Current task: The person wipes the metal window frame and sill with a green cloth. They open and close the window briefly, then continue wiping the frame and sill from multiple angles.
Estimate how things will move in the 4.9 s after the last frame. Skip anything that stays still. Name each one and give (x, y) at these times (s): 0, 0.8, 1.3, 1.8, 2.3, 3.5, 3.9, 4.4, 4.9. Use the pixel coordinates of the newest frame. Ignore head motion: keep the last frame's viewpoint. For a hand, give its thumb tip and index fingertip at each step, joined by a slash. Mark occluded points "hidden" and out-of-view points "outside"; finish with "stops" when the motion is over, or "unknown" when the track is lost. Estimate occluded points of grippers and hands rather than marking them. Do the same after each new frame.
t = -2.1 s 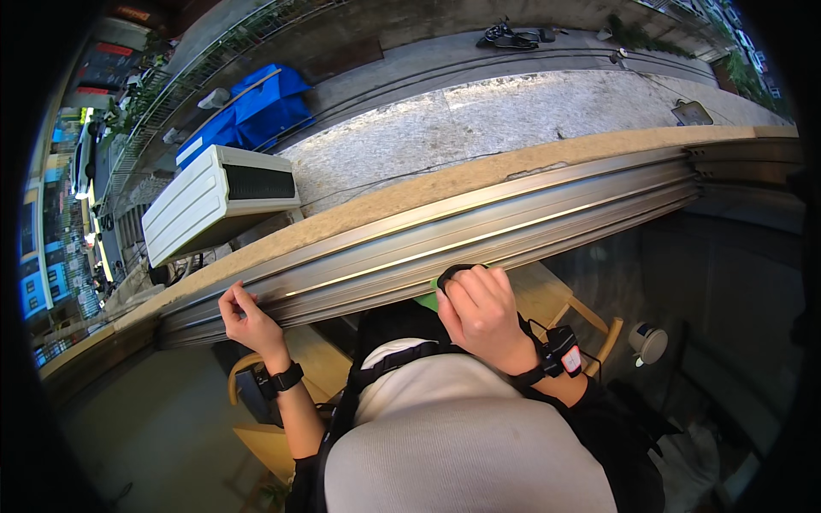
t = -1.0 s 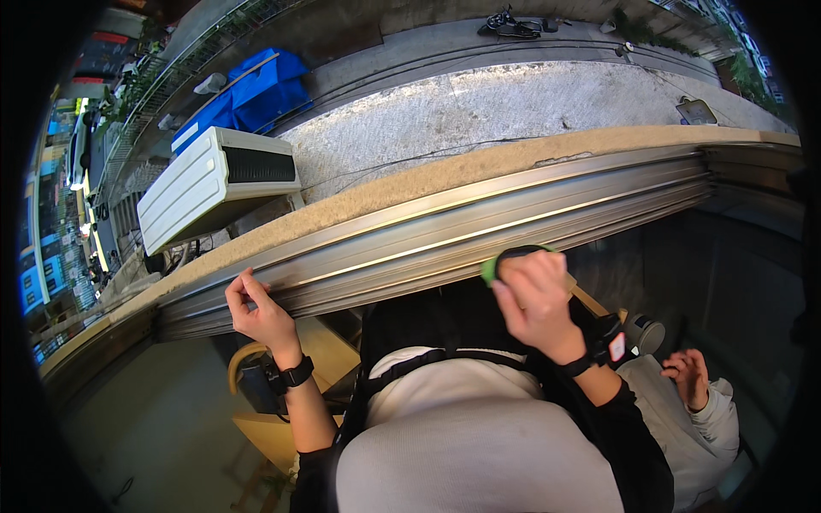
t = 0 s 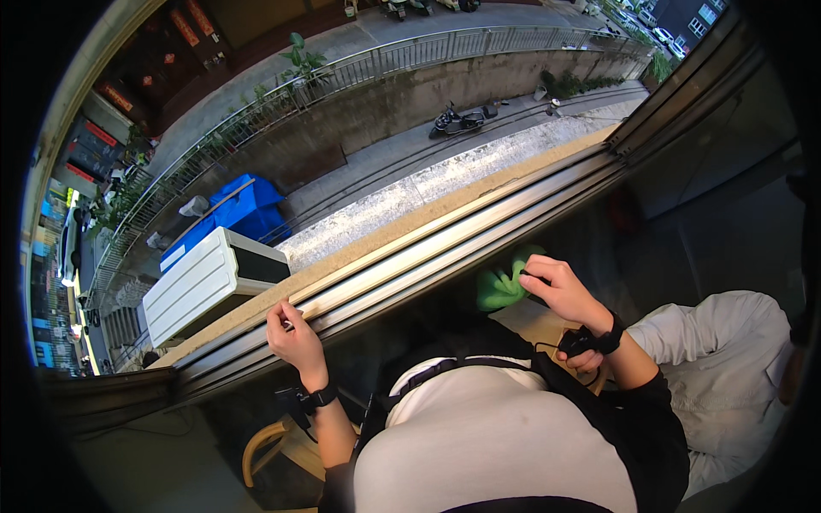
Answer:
green cloth with dark backing: (502, 283) (490, 273) (496, 273) (479, 279) (476, 279) (477, 280) (469, 287) stops
left hand: (285, 302)/(287, 303) (280, 301)/(282, 301) (281, 302)/(281, 302) (284, 301)/(284, 301) (284, 302)/(285, 302) (431, 301)/(436, 307) (363, 316)/(370, 321) (310, 292)/(322, 293) (297, 294)/(304, 295)
right hand: (519, 280)/(531, 283) (515, 247)/(523, 247) (507, 262)/(516, 260) (498, 251)/(508, 250) (494, 254)/(506, 252) (505, 252)/(514, 251) (489, 249)/(504, 248) stops

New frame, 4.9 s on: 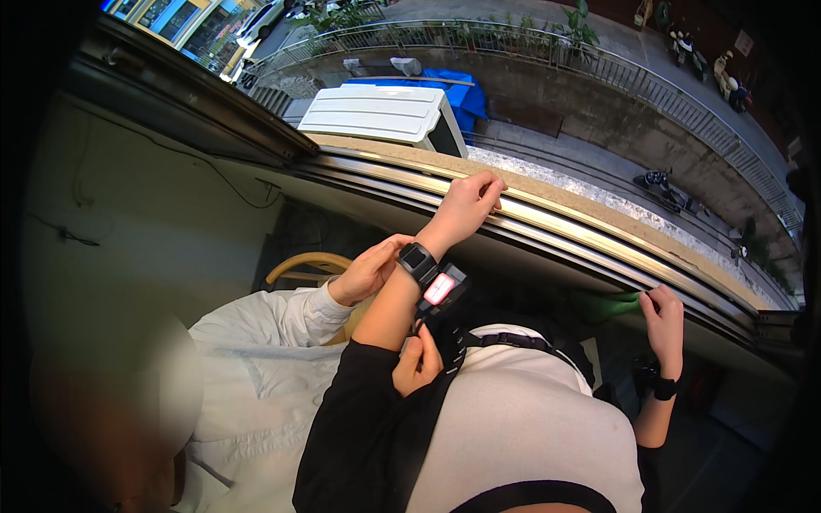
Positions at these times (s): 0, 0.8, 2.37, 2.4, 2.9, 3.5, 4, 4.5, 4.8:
green cloth with dark backing: (607, 307) (608, 304) (609, 306) (609, 306) (607, 304) (611, 303) (608, 303) (609, 303) (647, 304)
left hand: (500, 185)/(501, 191) (468, 161)/(471, 169) (397, 162)/(405, 170) (395, 162)/(403, 170) (363, 170)/(375, 175) (358, 170)/(366, 179) (392, 172)/(393, 179) (402, 177)/(394, 183) (431, 145)/(426, 147)
right hand: (643, 295)/(650, 303) (643, 296)/(650, 304) (642, 295)/(652, 305) (642, 295)/(651, 305) (641, 297)/(647, 304) (636, 300)/(643, 306) (637, 300)/(644, 305) (637, 301)/(644, 305) (688, 281)/(687, 296)

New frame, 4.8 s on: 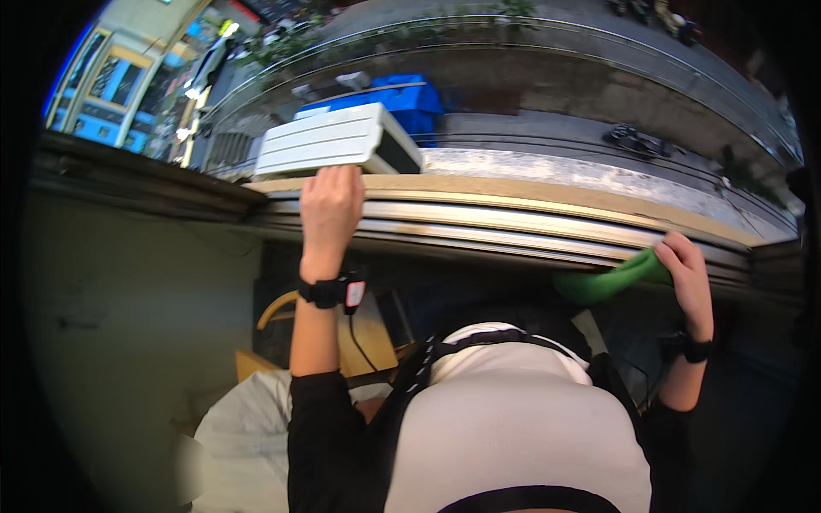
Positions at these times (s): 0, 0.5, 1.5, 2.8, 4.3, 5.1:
green cloth with dark backing: (616, 277) (640, 277) (638, 299) (582, 252) (457, 253) (298, 245)
left hand: (355, 174)/(350, 178) (393, 190)/(389, 191) (444, 235)/(441, 230) (363, 204)/(365, 208) (286, 239)/(274, 229) (273, 220)/(264, 216)
right hand: (656, 243)/(660, 258) (695, 239)/(682, 244) (725, 313)/(715, 312) (570, 260)/(573, 251) (464, 249)/(454, 227) (300, 231)/(289, 215)

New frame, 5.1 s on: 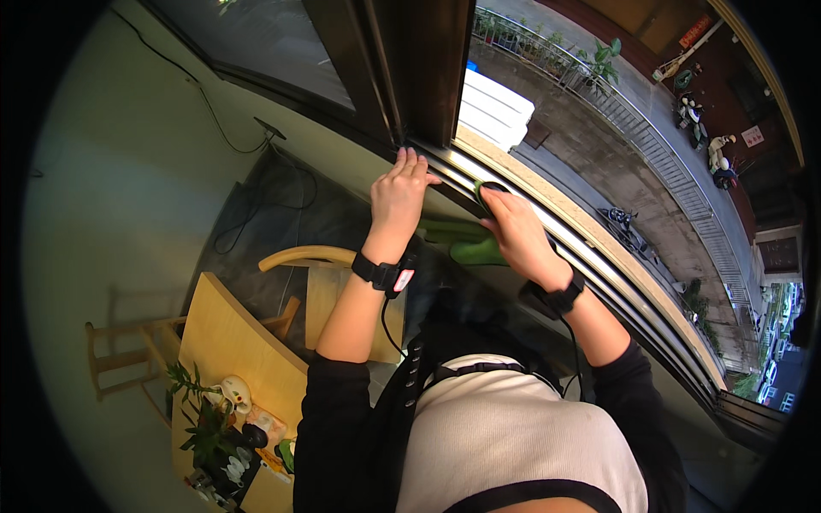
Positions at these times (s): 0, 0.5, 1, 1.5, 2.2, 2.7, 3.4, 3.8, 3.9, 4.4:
green cloth with dark backing: (472, 236) (498, 245) (606, 325) (631, 351) (568, 330) (560, 347) (543, 324) (565, 293) (591, 277) (557, 266)
left hand: (433, 174)/(421, 159) (421, 172)/(416, 160) (410, 168)/(405, 156) (573, 339)/(599, 295) (485, 336)/(474, 322) (469, 303)/(479, 298) (458, 311)/(470, 290) (498, 271)/(516, 247) (515, 245)/(530, 228) (524, 253)/(538, 250)
right hand: (485, 221)/(482, 192) (493, 225)/(487, 195) (615, 321)/(622, 300) (654, 350)/(638, 342) (642, 337)/(631, 331) (625, 370)/(614, 373) (618, 368)/(610, 370) (657, 342)/(650, 333) (649, 320)/(658, 301) (581, 311)/(583, 290)

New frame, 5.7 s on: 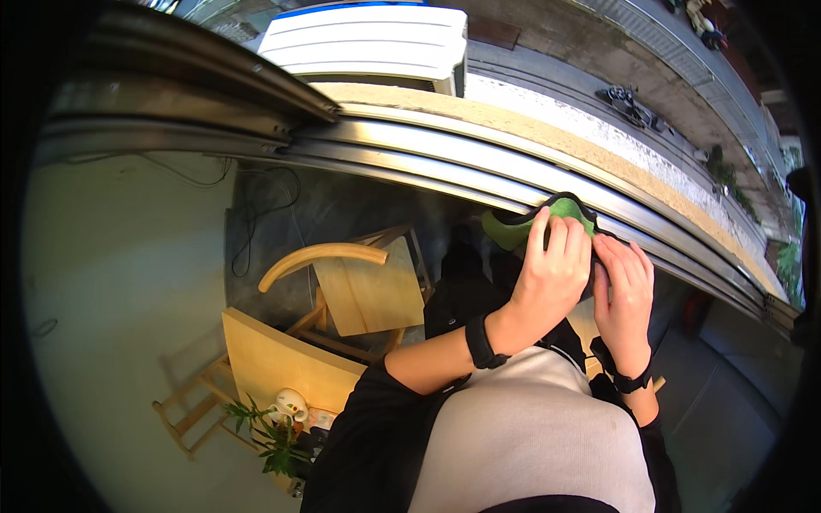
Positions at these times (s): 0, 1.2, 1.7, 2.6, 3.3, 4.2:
green cloth with dark backing: (545, 221) (354, 178) (360, 178) (454, 195) (612, 247) (650, 261)
left hand: (572, 256)/(575, 228) (332, 174)/(321, 150) (318, 175)/(318, 156) (408, 183)/(425, 174) (572, 234)/(586, 232) (630, 267)/(643, 250)
right hand: (602, 267)/(598, 244) (415, 213)/(391, 183) (424, 211)/(406, 176) (499, 214)/(500, 186) (637, 260)/(643, 248) (657, 283)/(664, 262)

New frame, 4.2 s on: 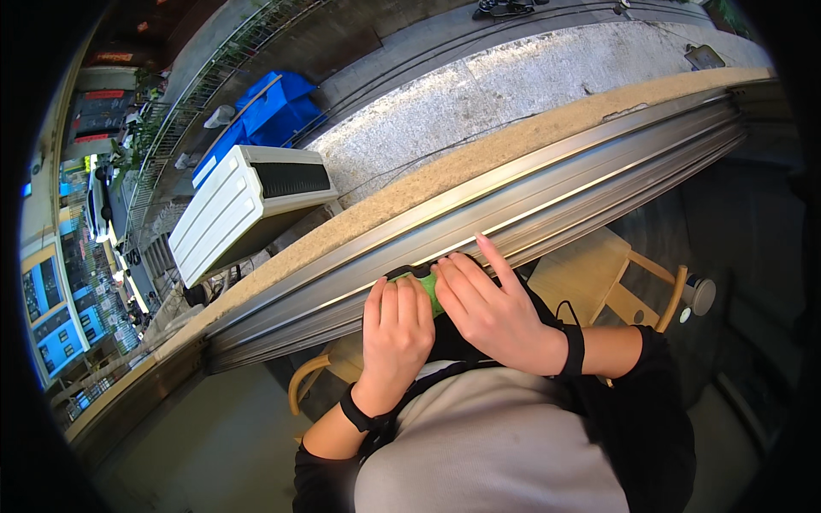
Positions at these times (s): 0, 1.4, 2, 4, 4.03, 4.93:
green cloth with dark backing: (426, 285) (651, 177) (697, 155) (532, 310) (512, 322) (339, 426)
dark-framed sliding window sash: (135, 391) (135, 391) (135, 391) (135, 391) (135, 391) (63, 402)
left hand: (409, 308)/(410, 281) (667, 190)/(657, 163) (693, 169)/(686, 151) (533, 331)/(536, 319) (516, 343)/(517, 331) (342, 448)/(329, 442)
right hand: (453, 300)/(447, 270) (691, 179)/(683, 158) (725, 154)/(719, 132) (556, 282)/(553, 285) (541, 293)/(537, 295) (116, 398)/(102, 374)

